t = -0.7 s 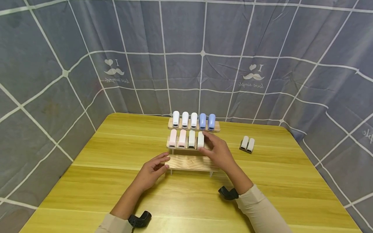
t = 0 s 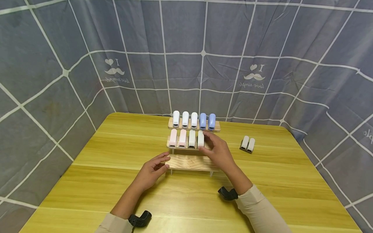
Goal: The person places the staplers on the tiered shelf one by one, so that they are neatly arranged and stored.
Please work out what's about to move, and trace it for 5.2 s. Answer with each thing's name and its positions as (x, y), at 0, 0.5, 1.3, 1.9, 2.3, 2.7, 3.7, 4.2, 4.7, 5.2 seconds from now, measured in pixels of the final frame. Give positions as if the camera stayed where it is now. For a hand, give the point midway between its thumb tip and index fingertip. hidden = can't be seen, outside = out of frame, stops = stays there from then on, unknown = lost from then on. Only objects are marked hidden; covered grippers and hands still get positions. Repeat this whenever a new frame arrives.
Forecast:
right hand: (198, 140) (198, 140) (209, 142) (227, 143) (240, 145) (249, 144) stops

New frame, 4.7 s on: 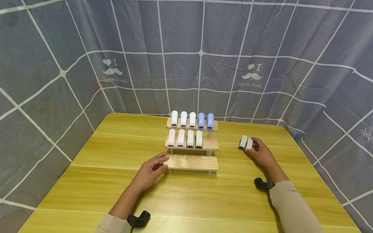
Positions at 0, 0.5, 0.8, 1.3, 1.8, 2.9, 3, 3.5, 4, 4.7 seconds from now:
pale green mini stapler: (249, 145) (250, 146) (250, 146) (244, 146) (236, 144) (219, 142) (218, 142) (210, 142) (208, 141) (207, 140)
right hand: (247, 144) (249, 145) (248, 145) (242, 145) (234, 143) (216, 142) (214, 142) (208, 142) stops

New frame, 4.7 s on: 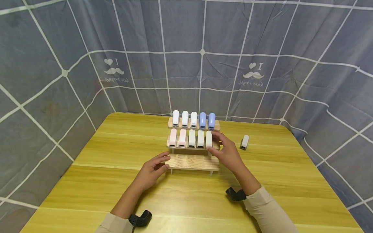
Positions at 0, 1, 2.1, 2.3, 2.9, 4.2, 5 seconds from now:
right hand: (206, 141) (206, 140) (207, 140) (206, 140) (217, 143) (248, 142) (245, 141)

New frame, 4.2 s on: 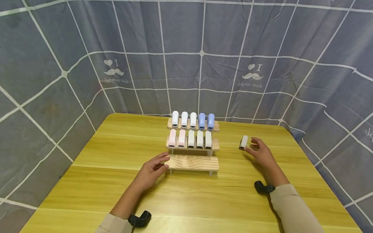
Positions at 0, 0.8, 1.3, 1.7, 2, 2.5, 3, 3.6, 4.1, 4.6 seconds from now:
pale green mini stapler: (244, 142) (243, 142) (243, 142) (243, 142) (243, 142) (243, 142) (241, 140) (237, 140) (230, 139) (223, 139)
right hand: (247, 143) (244, 141) (242, 141) (243, 141) (242, 141) (243, 141) (240, 139) (234, 139) (228, 138) (220, 139)

